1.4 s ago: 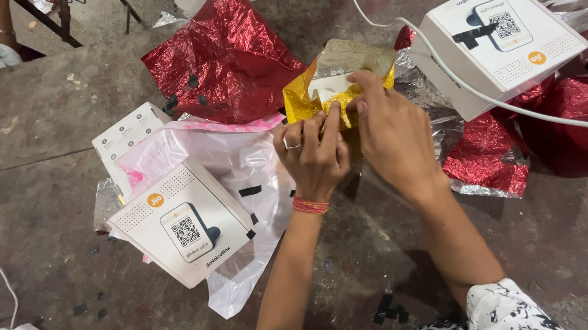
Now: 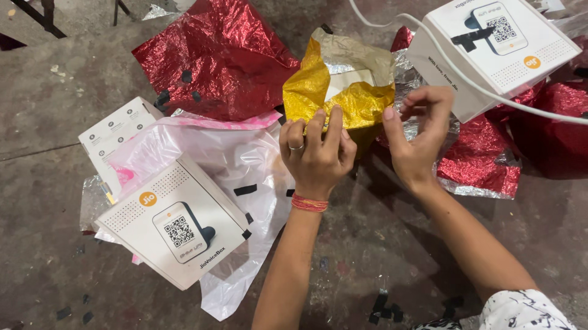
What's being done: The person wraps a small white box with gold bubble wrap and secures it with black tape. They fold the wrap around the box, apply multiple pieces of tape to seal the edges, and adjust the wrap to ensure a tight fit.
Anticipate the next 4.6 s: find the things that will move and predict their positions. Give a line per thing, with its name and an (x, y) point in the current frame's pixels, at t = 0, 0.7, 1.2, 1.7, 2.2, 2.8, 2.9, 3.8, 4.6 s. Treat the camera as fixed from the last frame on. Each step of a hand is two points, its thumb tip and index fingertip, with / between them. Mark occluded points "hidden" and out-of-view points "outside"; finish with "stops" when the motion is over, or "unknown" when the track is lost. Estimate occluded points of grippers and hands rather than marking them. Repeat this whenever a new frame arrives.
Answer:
white cable: (457, 73) (457, 73) (457, 73) (457, 73) (455, 69) (447, 81) (447, 81) (451, 77) (472, 65)
right hand: (390, 108)/(413, 100) (378, 61)/(395, 37) (388, 64)/(390, 56) (389, 101)/(378, 69) (383, 77)/(392, 61) (399, 48)/(404, 35) (409, 51)/(416, 26) (369, 110)/(367, 90) (347, 42)/(323, 5)

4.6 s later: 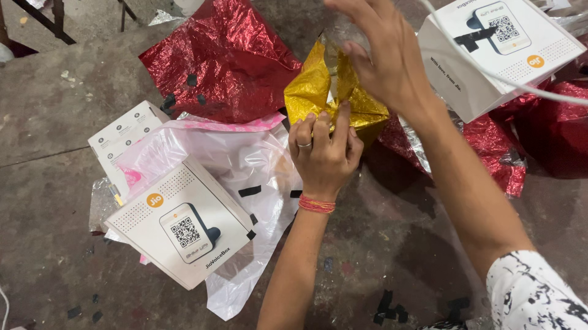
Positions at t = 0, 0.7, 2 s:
white cable: (476, 64) (467, 60) (428, 119)
right hand: (351, 42)/(328, 5) (331, 13)/(321, 11) (406, 73)/(387, 81)

